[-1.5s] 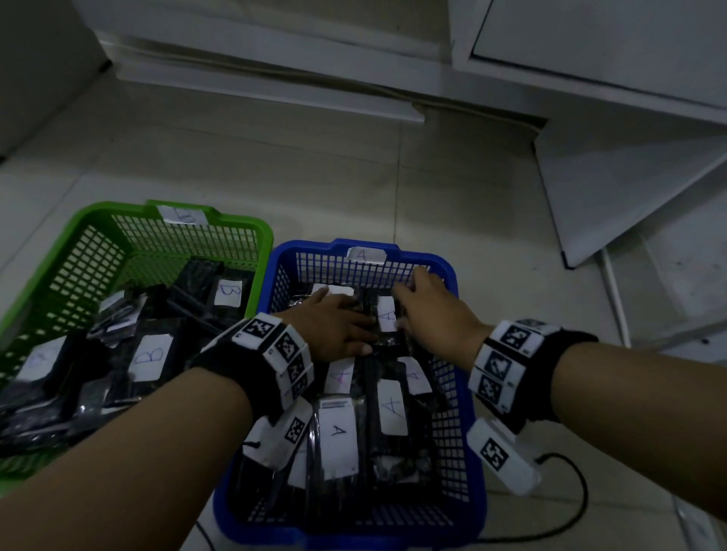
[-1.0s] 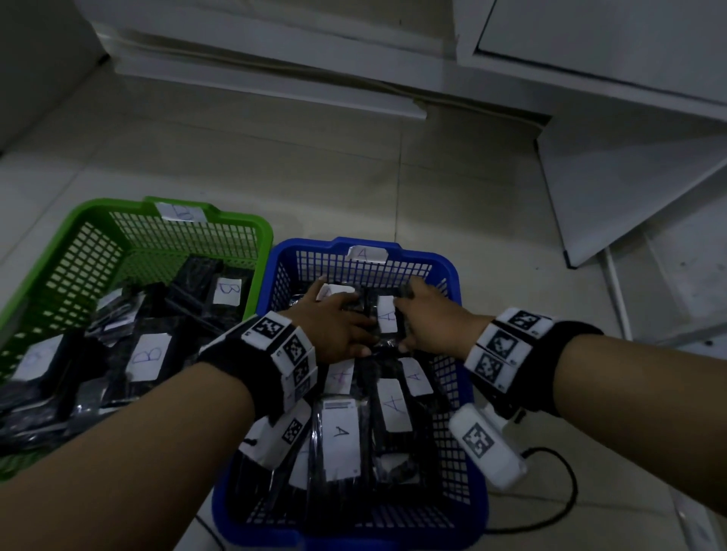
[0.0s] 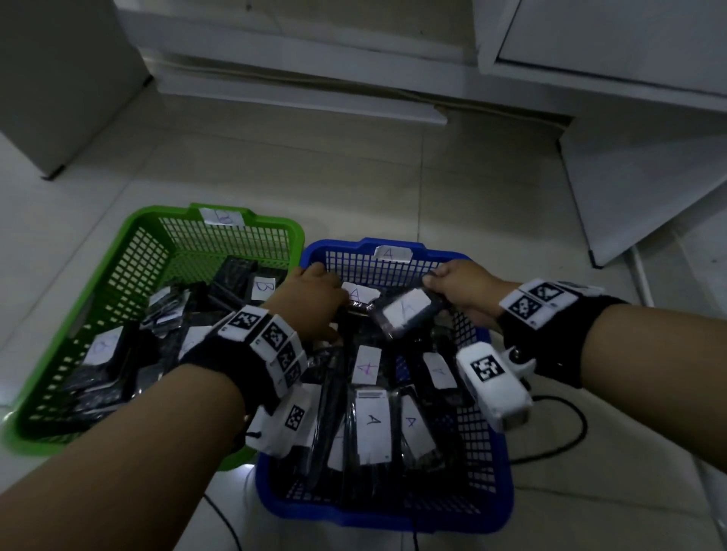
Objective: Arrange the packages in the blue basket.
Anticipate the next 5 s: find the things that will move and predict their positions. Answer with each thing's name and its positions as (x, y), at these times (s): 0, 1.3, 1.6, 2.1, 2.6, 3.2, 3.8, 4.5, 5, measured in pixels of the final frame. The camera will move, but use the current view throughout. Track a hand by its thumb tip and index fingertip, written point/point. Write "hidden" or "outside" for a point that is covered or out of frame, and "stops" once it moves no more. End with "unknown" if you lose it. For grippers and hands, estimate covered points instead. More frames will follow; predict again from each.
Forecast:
black package with barcode A label: (373, 440) (373, 440) (373, 440) (373, 440) (373, 440) (373, 440) (373, 440) (375, 442) (361, 302)
black package labeled A: (406, 310) (395, 322) (376, 337) (349, 330) (349, 336) (336, 342) (336, 342) (336, 342) hidden
black package labeled A: (367, 364) (367, 364) (367, 364) (367, 364) (365, 374) (372, 326) (350, 348) stops
black package labeled A: (359, 295) (365, 280) (363, 279) (358, 280) (358, 280) (358, 280) (358, 280) (358, 280) hidden
left hand: (341, 333)/(345, 303) (338, 296)/(357, 282) (347, 306)/(357, 284) (336, 339)/(336, 309) (334, 348)/(347, 309) (320, 332)/(333, 311) (315, 354)/(350, 344) (316, 357)/(349, 346) (326, 298)/(351, 280)
right hand: (421, 280)/(419, 289) (416, 313)/(413, 314) (406, 331)/(398, 327) (388, 341)/(385, 333) (380, 378)/(386, 367) (392, 322)/(384, 309) (358, 368)/(381, 359) (357, 430)/(354, 398) (384, 285)/(381, 288)

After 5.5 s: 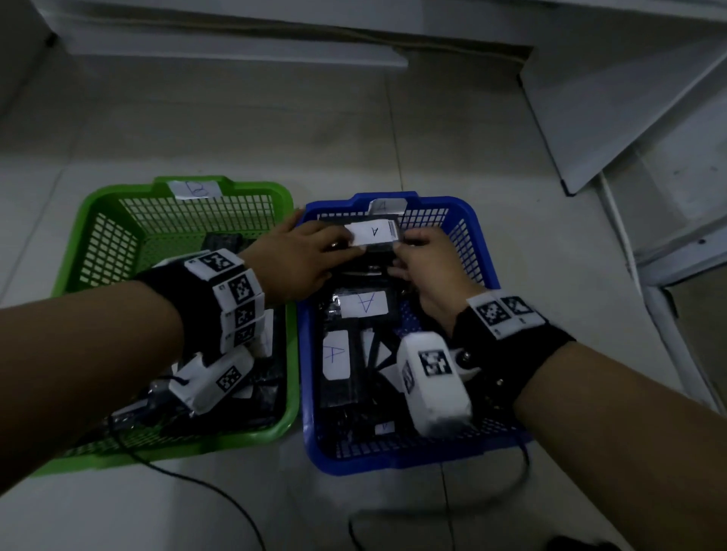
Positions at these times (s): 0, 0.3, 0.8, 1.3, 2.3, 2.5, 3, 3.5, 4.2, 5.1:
black package labeled A: (363, 304) (363, 304) (367, 289) (366, 284) (366, 276) stops
black package labeled A: (337, 364) (337, 364) (337, 363) (368, 372) (409, 334) (398, 329) (400, 331) (393, 311) (367, 316) hidden
black package labeled A: (370, 348) hidden hidden hidden (362, 336) (349, 333) (360, 338) (360, 338) (360, 338) (392, 331)
black package labeled A: (453, 318) (453, 318) (453, 318) (453, 318) hidden hidden hidden hidden hidden (446, 332)
left hand: (331, 274)/(365, 242) (326, 288)/(354, 284) (325, 312)/(349, 307) (322, 308)/(344, 300) (326, 308)/(350, 296) (327, 308)/(347, 294) (326, 309)/(350, 302) (331, 317)/(349, 310) (334, 316)/(357, 301) (366, 350)/(380, 300)
right hand: (397, 244)/(396, 239) (328, 384)/(336, 327) (319, 358)/(366, 312) (345, 368)/(376, 338) (389, 330)/(372, 305) (385, 322)/(371, 296) (382, 322)/(393, 315) (404, 299)/(414, 293) (385, 326)/(380, 303) (434, 353)/(429, 326)

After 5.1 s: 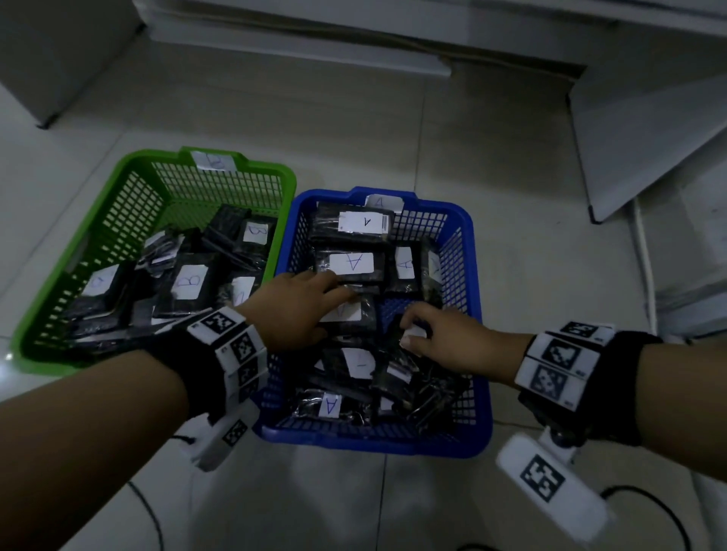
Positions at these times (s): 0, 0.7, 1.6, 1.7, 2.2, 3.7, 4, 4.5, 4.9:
black package labeled A: (346, 312) (356, 301) hidden hidden hidden hidden hidden hidden hidden
black package labeled A: (416, 332) (416, 299) (414, 251) (414, 250) (423, 271) (343, 294) (348, 292) (343, 289) hidden
black package labeled A: (398, 377) (398, 377) (398, 377) (398, 377) (398, 377) (405, 327) stops
black package labeled A: (352, 366) (352, 366) (352, 366) (352, 366) (352, 366) (352, 366) (338, 362) (322, 370) (335, 299)
left hand: (333, 332)/(357, 289) (358, 320)/(370, 291) (391, 298)/(410, 275) (390, 295)/(412, 272) (393, 333)/(413, 311) (295, 292)/(313, 276) (325, 314)/(334, 288) (305, 300)/(321, 288) (291, 268)/(318, 256)
right hand: (397, 348)/(402, 323) (428, 272)/(422, 255) (430, 310)/(424, 305) (431, 306)/(425, 301) (429, 270)/(451, 249) (409, 334)/(407, 313) (350, 376)/(359, 349) (334, 411)/(343, 364) (354, 340)/(354, 294)

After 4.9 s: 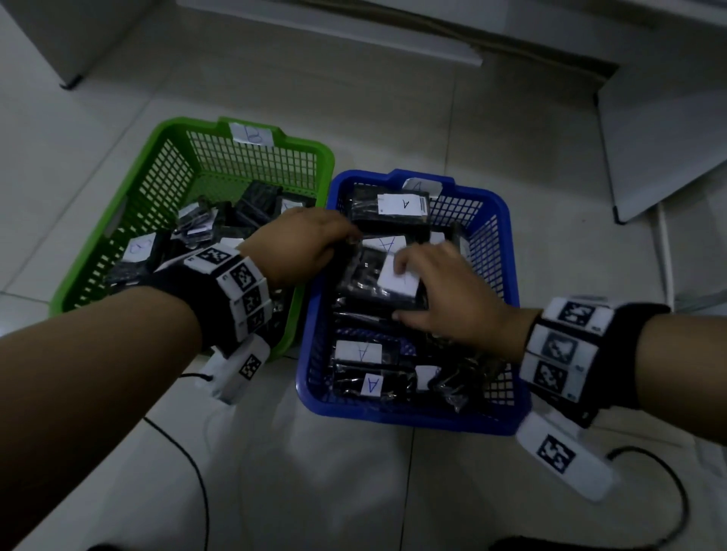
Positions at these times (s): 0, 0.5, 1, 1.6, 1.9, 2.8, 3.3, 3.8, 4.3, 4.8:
black package labeled A: (384, 278) (399, 253) (382, 246) stops
black package with small A label: (371, 385) (371, 385) (372, 318) (425, 245) (415, 249) (464, 248) (475, 236) (453, 246) (460, 252) (468, 258)
black package labeled A: (463, 384) (463, 384) (463, 384) (463, 384) (463, 384) (463, 384) (463, 384) (463, 384) (463, 384) (448, 382)
left hand: (333, 247)/(358, 236) (350, 277)/(359, 268) (360, 297)/(363, 274) (396, 234)/(404, 216) (390, 227)/(413, 208) (447, 239)/(461, 206) (446, 240)/(457, 231) (423, 272)/(425, 248) (404, 254)/(399, 230) (408, 359)/(447, 316)
right hand: (396, 320)/(397, 275) (383, 346)/(381, 327) (381, 325)/(385, 307) (466, 264)/(456, 259) (456, 264)/(453, 244) (461, 270)/(466, 257) (490, 233)/(483, 216) (458, 293)/(462, 271) (464, 274)/(446, 261) (443, 376)/(442, 325)

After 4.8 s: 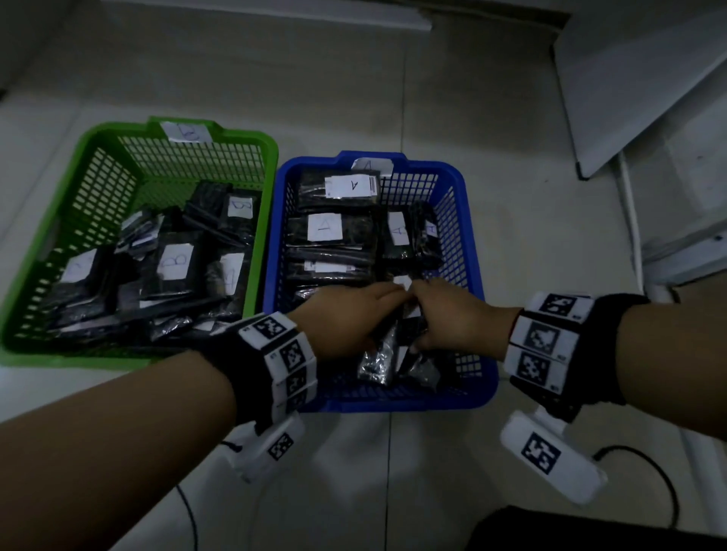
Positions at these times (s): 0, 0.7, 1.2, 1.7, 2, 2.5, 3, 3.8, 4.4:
shiny wrapped package labeled A: (381, 350) (330, 322) (303, 268) (320, 271) (316, 256) (320, 245) (319, 252) (331, 298) (337, 324)
black package labeled A: (418, 361) (392, 324) (390, 303) (364, 339) (374, 310) hidden hidden hidden hidden
black package labeled A: hidden hidden (319, 336) (319, 336) (319, 336) (322, 336) (322, 364) (314, 370) (314, 370)
left hand: (373, 344)/(409, 295) (298, 328)/(319, 290) (282, 294)/(271, 254) (301, 294)/(299, 248) (296, 282)/(298, 235) (299, 269)/(300, 223) (297, 276)/(299, 230) (310, 328)/(314, 278) (325, 362)/(336, 333)
right hand: (411, 356)/(408, 305) (405, 338)/(404, 317) (393, 318)/(395, 296) (370, 368)/(367, 340) (373, 333)/(373, 298) (328, 370)/(338, 311) (325, 378)/(313, 326) (360, 310)/(369, 309) (389, 352)/(394, 333)

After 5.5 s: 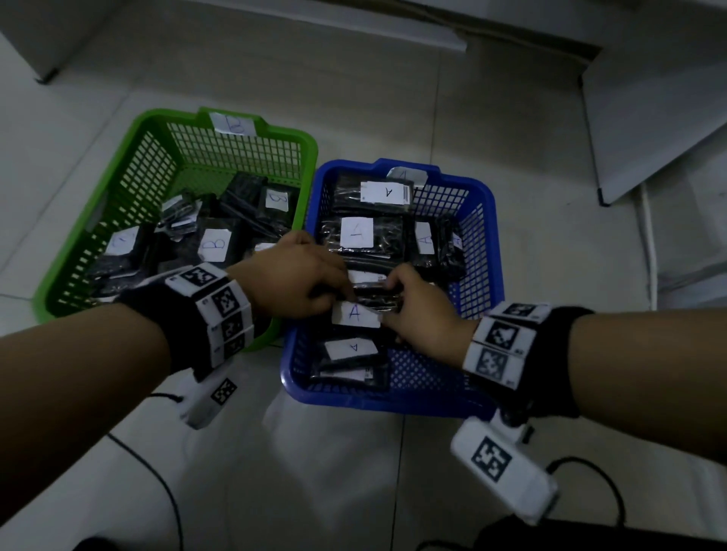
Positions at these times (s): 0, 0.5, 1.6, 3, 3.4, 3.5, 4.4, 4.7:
black package with barcode A label: (373, 193) (373, 193) (373, 193) (377, 197) (374, 200) (374, 201) (388, 346) (365, 364)
black package labeled A: (350, 350) (351, 359) (347, 367) (347, 367) (347, 367) (347, 367) (347, 367) hidden
left hand: (333, 304)/(351, 301) (336, 315)/(371, 290) (352, 267)/(358, 225) (375, 269)/(383, 233) (357, 226)/(356, 175) (359, 226)/(358, 179) (355, 278)/(379, 246) (355, 273)/(367, 218)
right hand: (376, 318)/(392, 292) (372, 365)/(384, 357) (428, 332)/(412, 307) (447, 320)/(433, 313) (436, 358)/(415, 305) (430, 352)/(414, 304) (402, 333)/(400, 323) (387, 346)/(394, 337)

